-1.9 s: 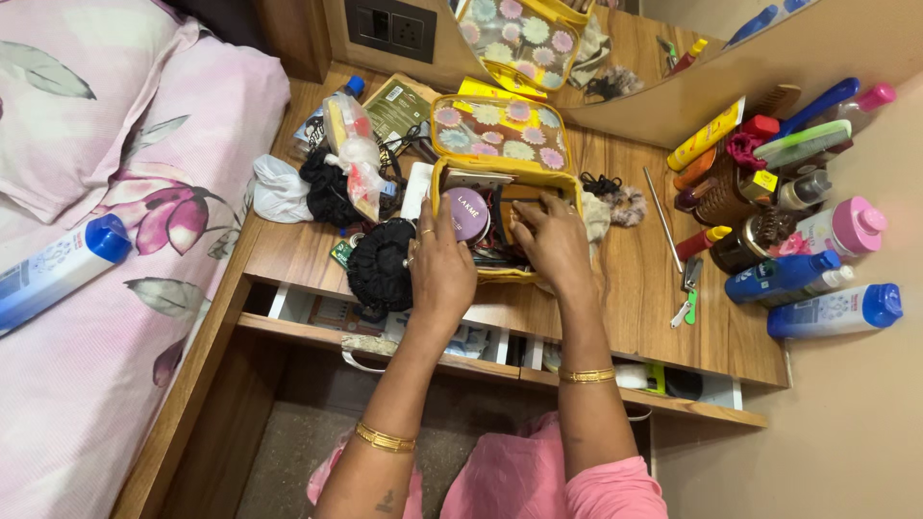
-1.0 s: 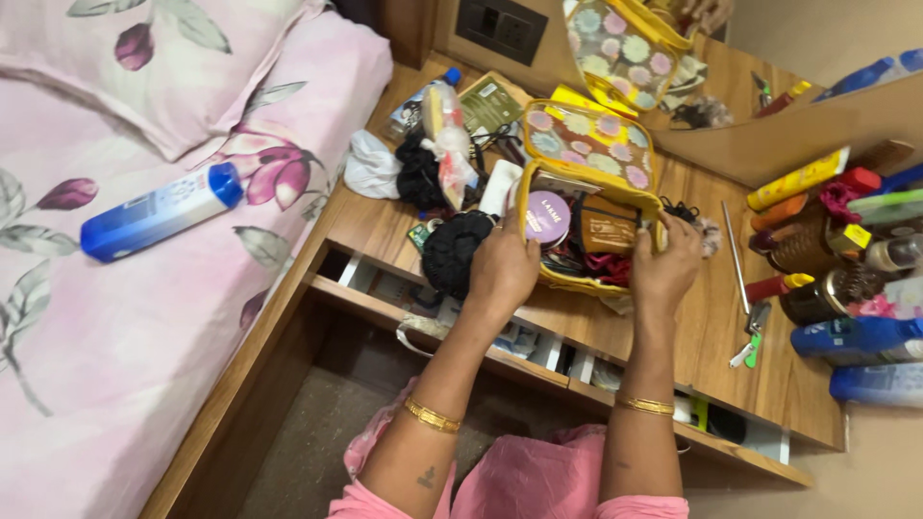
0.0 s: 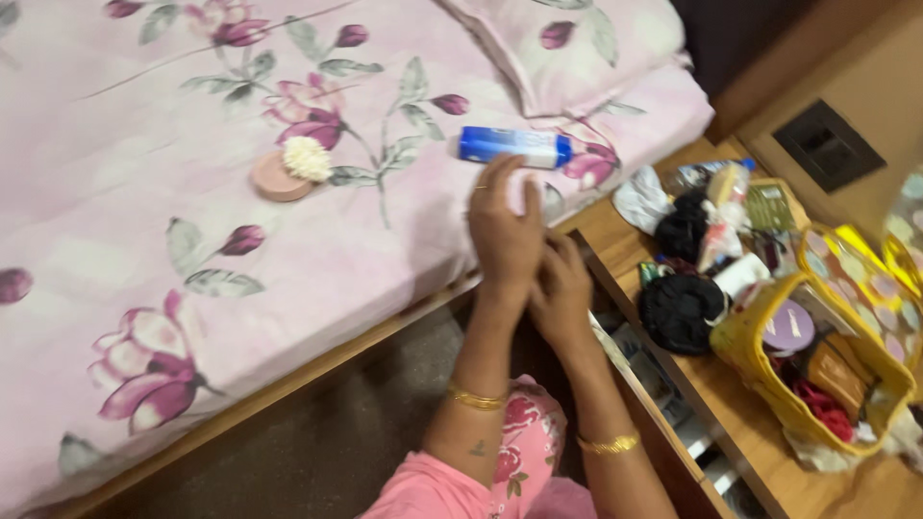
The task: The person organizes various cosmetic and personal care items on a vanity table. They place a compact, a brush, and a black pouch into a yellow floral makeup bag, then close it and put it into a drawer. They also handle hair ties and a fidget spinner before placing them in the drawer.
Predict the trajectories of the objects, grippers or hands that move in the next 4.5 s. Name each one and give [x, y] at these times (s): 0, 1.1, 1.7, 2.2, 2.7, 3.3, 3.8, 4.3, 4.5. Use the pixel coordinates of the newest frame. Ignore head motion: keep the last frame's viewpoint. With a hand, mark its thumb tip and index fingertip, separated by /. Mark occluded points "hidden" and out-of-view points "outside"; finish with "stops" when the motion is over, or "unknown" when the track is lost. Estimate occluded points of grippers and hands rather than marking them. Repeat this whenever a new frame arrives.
round pink powder compact: [280, 177] [175, 189] [199, 174] [499, 210] [713, 276] [768, 297] [807, 296] [804, 281] [802, 283]
white flower hair tie: [306, 159] [285, 159] [358, 222] [618, 298] [855, 361] [920, 371] [889, 368] [899, 371] [902, 370]
left hand: [530, 180]/[521, 160] [218, 186]/[169, 172] [181, 171]/[212, 152] [461, 200]/[498, 190] [670, 234]/[678, 249] [737, 281]/[721, 273] [771, 286]/[751, 268] [763, 270]/[739, 246] [761, 271]/[735, 248]
right hand: [527, 273]/[529, 245] [307, 161]/[306, 156] [391, 223]/[380, 212] [619, 298]/[608, 282] [789, 362]/[787, 348] [828, 372]/[817, 355] [805, 381]/[833, 366] [785, 372]/[792, 354] [789, 368]/[794, 359]

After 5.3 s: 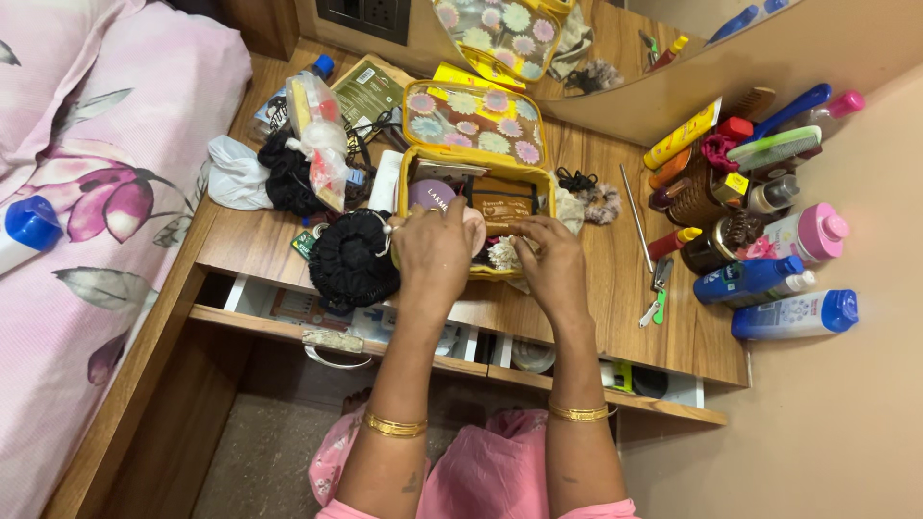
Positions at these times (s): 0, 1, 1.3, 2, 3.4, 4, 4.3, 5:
round pink powder compact: [467, 231] [448, 241] [446, 247] [557, 210] [578, 249] stops
black hair bun pouch: [352, 261] [352, 261] [353, 267] [310, 316] [538, 188] [546, 222] [554, 219] [559, 206]
left hand: [478, 224]/[461, 204] [340, 222]/[314, 193] [323, 241]/[324, 230] [318, 245]/[295, 240] [471, 188]/[452, 172] [491, 224]/[483, 189] [487, 217]/[479, 184] [493, 198]/[481, 172]
right hand: [512, 238]/[516, 223] [470, 232]/[473, 211] [457, 248]/[472, 223] [580, 209]/[588, 205] [587, 242]/[599, 241] [570, 245]/[592, 239] stops

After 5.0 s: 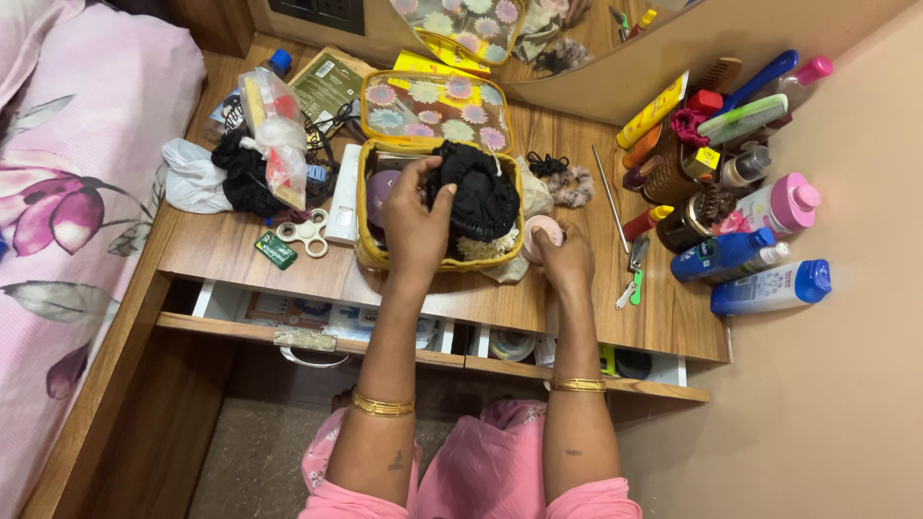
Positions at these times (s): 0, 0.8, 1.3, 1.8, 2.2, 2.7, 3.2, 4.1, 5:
black hair bun pouch: [475, 192] [409, 160] [407, 158] [403, 154] [402, 159] [424, 167] [476, 203] [470, 205] [472, 216]
small brown pouch: [467, 201] [467, 201] [477, 192] [479, 218] [467, 233] [470, 242] hidden hidden hidden
left hand: [452, 189]/[438, 163] [391, 166]/[369, 146] [390, 166]/[369, 145] [387, 160]/[365, 142] [390, 163]/[368, 144] [409, 170]/[391, 148] [440, 218]/[440, 190] [466, 252]/[466, 201] [475, 257]/[467, 194]
right hand: [536, 230]/[560, 219] [479, 230]/[478, 221] [471, 201]/[467, 183] [471, 261]/[464, 230] [482, 239]/[482, 217] [482, 259]/[490, 245] [517, 226]/[519, 213] [482, 221]/[477, 193] [505, 219]/[500, 203]

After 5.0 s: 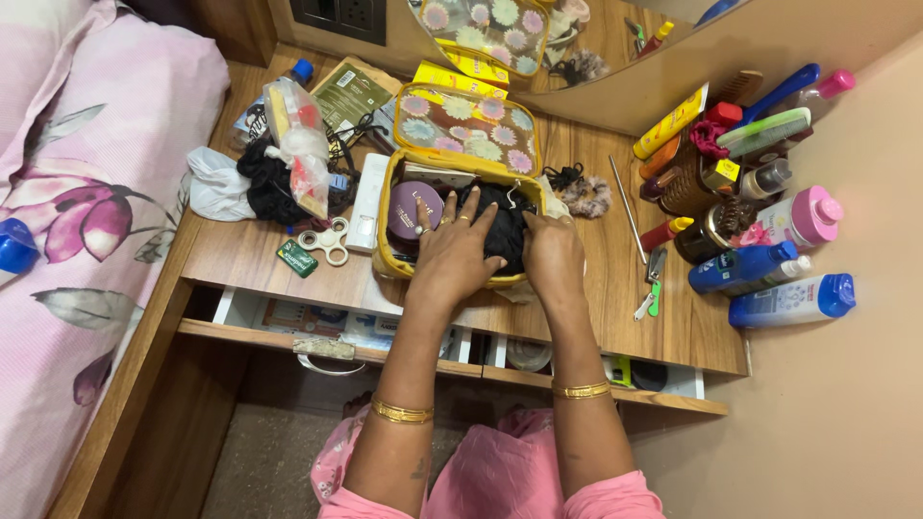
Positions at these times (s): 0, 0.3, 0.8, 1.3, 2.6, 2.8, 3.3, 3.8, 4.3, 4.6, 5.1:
round pink powder compact: hidden hidden [559, 257] [566, 220] [402, 252] [404, 254] [411, 253] stops
left hand: [501, 268]/[493, 205] [500, 269]/[495, 204] [425, 186]/[420, 159] [392, 207]/[374, 177] [234, 212]/[232, 204] [283, 238]/[286, 236] [320, 250]/[312, 237] [332, 258]/[313, 245] [310, 237]/[312, 230] [288, 209]/[266, 183] [391, 201]/[371, 175]
right hand: [529, 229]/[524, 213] [532, 229]/[525, 216] [553, 283]/[568, 237] [552, 240]/[585, 187] [427, 255]/[426, 223] [425, 256]/[426, 224] [422, 271]/[429, 223] [417, 250]/[414, 232] [403, 286]/[397, 273] [497, 223]/[495, 211] [537, 207]/[553, 188]

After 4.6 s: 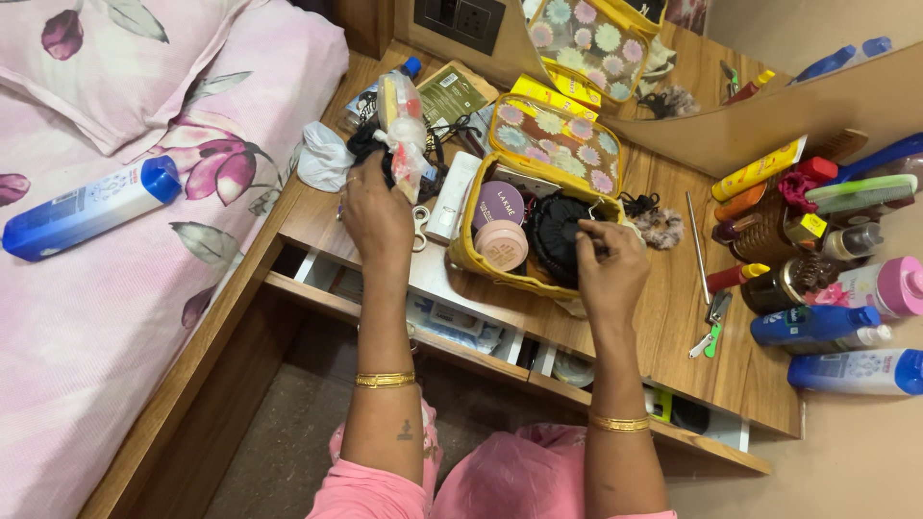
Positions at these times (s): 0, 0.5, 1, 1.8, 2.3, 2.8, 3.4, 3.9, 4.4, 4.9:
plastic-wrapped packet: [404, 134] [404, 134] [404, 134] [390, 105] [510, 102] [515, 195] [532, 196] [535, 201] [534, 198] [527, 197]
left hand: [392, 185]/[379, 157] [487, 194]/[471, 167] [488, 208]/[476, 170] [341, 155]/[344, 149] [376, 151]/[377, 146] [485, 214]/[483, 163] [520, 228]/[514, 183] [525, 233]/[534, 198] [515, 217]/[529, 182] [383, 208]/[372, 155]
right hand: [583, 233]/[583, 220] [614, 227]/[631, 211] [625, 211]/[643, 193] [389, 144]/[415, 105] [537, 134]/[536, 95] [569, 225]/[550, 196] [542, 245]/[554, 194] [533, 239]/[543, 200] [531, 242]/[540, 201] [439, 169]/[426, 150]

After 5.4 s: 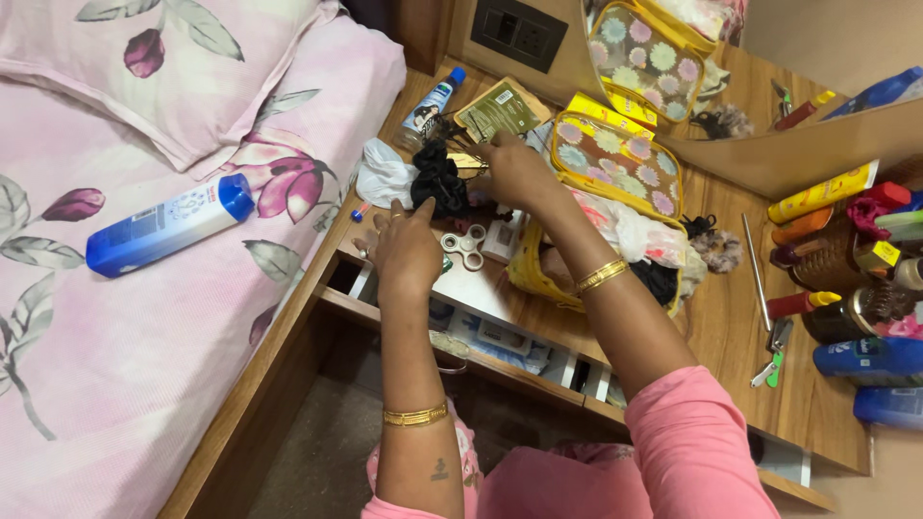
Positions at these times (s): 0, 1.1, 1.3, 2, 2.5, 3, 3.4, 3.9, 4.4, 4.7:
black scrunchie bundle: [437, 176] [490, 113] [453, 131] [450, 139] stops
crumpled white cloth: [385, 174] [385, 174] [385, 174] [378, 175] [380, 173] [389, 179] [401, 188] stops
left hand: [426, 240]/[430, 198] [398, 238]/[388, 193] [396, 239]/[384, 193] [370, 217]/[347, 187] [363, 219]/[345, 193] [390, 216]/[367, 193] [411, 215]/[399, 193] [486, 222]/[469, 195] [521, 244]/[505, 211] [480, 243]/[479, 223]
right hand: [476, 187]/[472, 149] [498, 124]/[512, 106] [483, 145]/[480, 128] [414, 192]/[397, 166] [403, 203]/[405, 188] [409, 215]/[404, 189] [562, 196]/[555, 174] [675, 211]/[686, 199] [709, 213]/[709, 198] [753, 213]/[721, 196]

